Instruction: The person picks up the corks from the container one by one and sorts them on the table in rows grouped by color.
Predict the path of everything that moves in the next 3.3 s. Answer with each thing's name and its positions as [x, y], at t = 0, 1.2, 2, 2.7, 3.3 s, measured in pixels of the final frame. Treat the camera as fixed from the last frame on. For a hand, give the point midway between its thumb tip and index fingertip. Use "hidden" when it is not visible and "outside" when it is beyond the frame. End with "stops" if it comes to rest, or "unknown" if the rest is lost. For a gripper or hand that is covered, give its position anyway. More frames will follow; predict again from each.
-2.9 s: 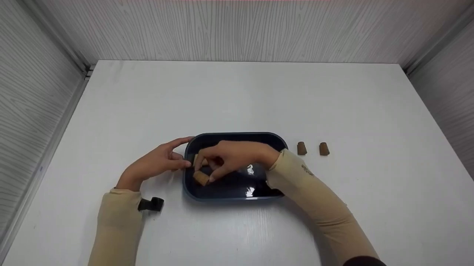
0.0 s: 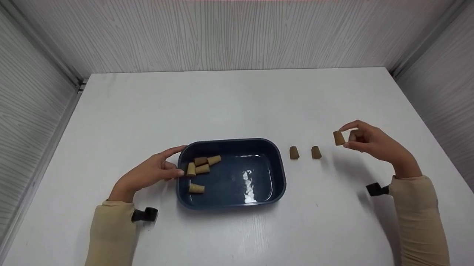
dark brown cork: [338, 138] [338, 154] stops
right hand: [340, 134] [339, 150] [337, 150] [343, 142] [355, 115]

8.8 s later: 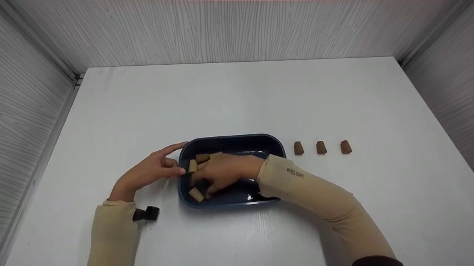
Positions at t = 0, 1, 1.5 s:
light tan cork: [196, 194] [201, 195] [197, 185]

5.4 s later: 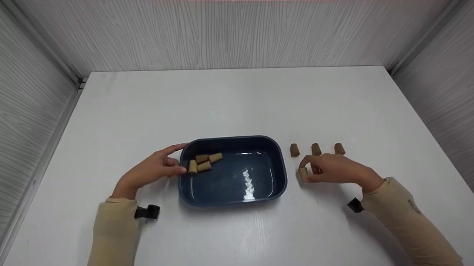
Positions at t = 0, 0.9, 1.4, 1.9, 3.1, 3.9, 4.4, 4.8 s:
right hand: [301, 171] [301, 174] [302, 175] [301, 175] [292, 155] [251, 147] [226, 140] [213, 143]

